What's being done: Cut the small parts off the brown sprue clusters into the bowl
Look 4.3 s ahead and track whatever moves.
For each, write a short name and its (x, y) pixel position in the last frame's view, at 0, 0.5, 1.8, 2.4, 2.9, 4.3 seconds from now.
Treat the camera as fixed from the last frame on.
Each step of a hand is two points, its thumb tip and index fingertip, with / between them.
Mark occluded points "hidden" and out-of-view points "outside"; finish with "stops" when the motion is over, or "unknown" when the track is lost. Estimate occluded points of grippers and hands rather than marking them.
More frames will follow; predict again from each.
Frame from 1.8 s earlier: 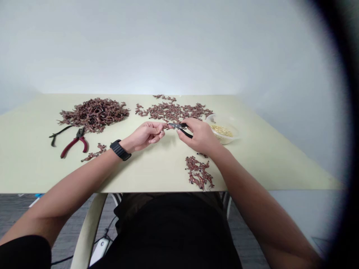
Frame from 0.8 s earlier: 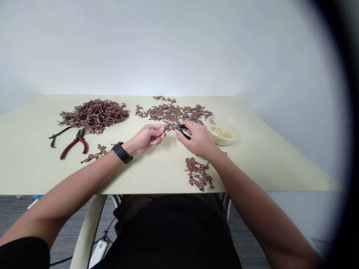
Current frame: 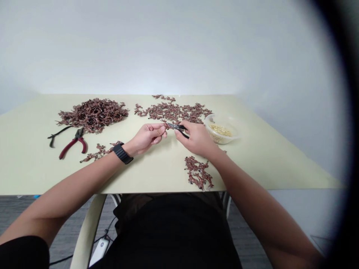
left hand: (168, 130)/(165, 136) (165, 124)/(166, 121) (170, 129)/(166, 130) (172, 129)/(165, 131) (165, 126)/(160, 131) (165, 126)/(170, 120)
right hand: (176, 131)/(182, 134) (177, 123)/(178, 133) (172, 131)/(175, 134) (177, 125)/(179, 129) (173, 133)/(174, 129) (175, 128)/(177, 138)

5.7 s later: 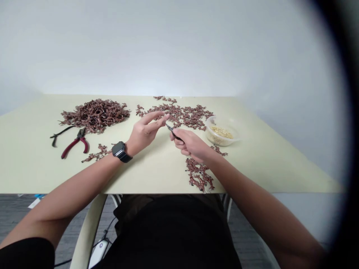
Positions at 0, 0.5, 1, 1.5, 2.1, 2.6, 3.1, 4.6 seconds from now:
black-handled pliers: (173, 132) (179, 127) (179, 128) (181, 127) (178, 129) stops
small brown branched piece: (165, 120) (168, 125) (168, 126) (168, 124) (168, 125) (165, 124) (168, 127) (168, 127)
left hand: (164, 125)/(170, 117) (166, 125)/(173, 128) (167, 126)/(174, 129) (167, 126)/(173, 124) (169, 128)/(174, 128) (165, 125)/(170, 131) (166, 126)/(171, 134) (167, 126)/(171, 134)
right hand: (173, 128)/(172, 140) (177, 132)/(178, 130) (177, 133)/(177, 130) (178, 129)/(179, 133) (176, 133)/(178, 135) (177, 131)/(180, 130) (178, 132)/(177, 130) (176, 133)/(176, 131)

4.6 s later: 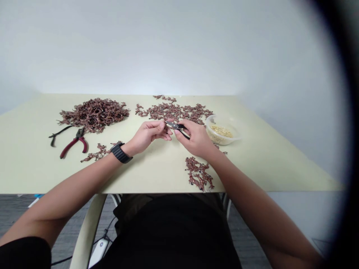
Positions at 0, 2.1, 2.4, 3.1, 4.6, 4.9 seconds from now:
black-handled pliers: (178, 127) (183, 143) stops
small brown branched piece: hidden (119, 146) (122, 145) (124, 132) (169, 139) (170, 139)
left hand: (166, 124)/(170, 133) (117, 143)/(119, 140) (119, 146)/(123, 143) (126, 134)/(129, 128) (175, 140)/(177, 141) (175, 140)/(176, 139)

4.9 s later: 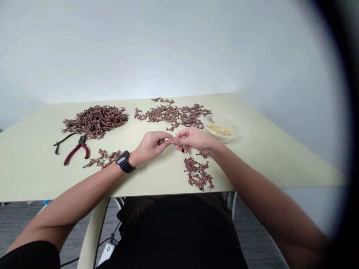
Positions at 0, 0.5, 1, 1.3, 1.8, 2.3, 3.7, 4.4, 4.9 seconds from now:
left hand: (173, 142)/(175, 141) (172, 140)/(173, 139) (167, 139)/(174, 126) (173, 143)/(174, 131) (173, 140)/(171, 139) (172, 141)/(172, 140) (171, 137)/(173, 136) stops
right hand: (171, 144)/(175, 145) (173, 140)/(175, 142) (172, 137)/(173, 139) (171, 135)/(172, 137) (173, 136)/(172, 139) (172, 137)/(171, 139) (172, 134)/(173, 137) (170, 137)/(174, 138) (173, 133)/(173, 135)

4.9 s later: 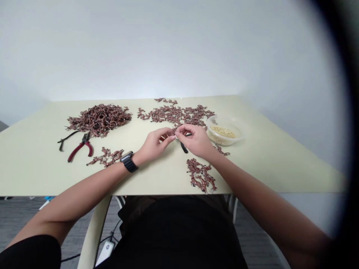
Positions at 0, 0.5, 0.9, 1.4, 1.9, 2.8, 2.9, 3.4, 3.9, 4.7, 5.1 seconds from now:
left hand: (176, 137)/(176, 136) (176, 137)/(176, 136) (176, 138)/(177, 135) (176, 137)/(177, 143) (177, 141)/(173, 136) (173, 139)/(173, 142) (174, 138)/(174, 143) (178, 136)/(183, 139) (176, 134)/(180, 137) (174, 133)/(179, 134) (177, 135)/(179, 141)
right hand: (176, 133)/(176, 135) (175, 133)/(177, 135) (175, 132)/(177, 135) (177, 134)/(176, 130) (175, 133)/(174, 132) (220, 127)/(217, 126) (217, 122)/(216, 122) (183, 131)/(185, 134) (180, 134)/(177, 136) (181, 132)/(179, 134) (178, 133)/(176, 134)

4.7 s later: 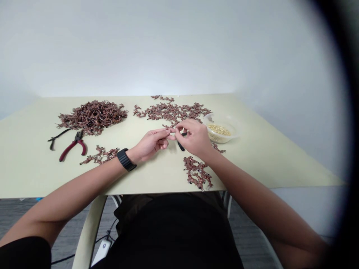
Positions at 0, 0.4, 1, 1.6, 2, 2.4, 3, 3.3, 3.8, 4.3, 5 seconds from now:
left hand: (171, 131)/(176, 131) (174, 132)/(176, 139) (175, 134)/(175, 141) (171, 137)/(171, 142) (173, 137)/(171, 146) (170, 138)/(172, 140) (173, 138)/(171, 147) (173, 138)/(171, 146) (174, 138)/(174, 145) (174, 139)/(174, 146) (170, 139)/(172, 142)
right hand: (178, 130)/(176, 132) (175, 131)/(173, 132) (175, 132)/(173, 135) (171, 132)/(173, 136) (173, 133)/(173, 134) (172, 133)/(173, 134) (171, 134)/(172, 137) (173, 136)/(172, 139) (173, 135)/(173, 135) (174, 135)/(174, 137) (170, 136)/(174, 140)

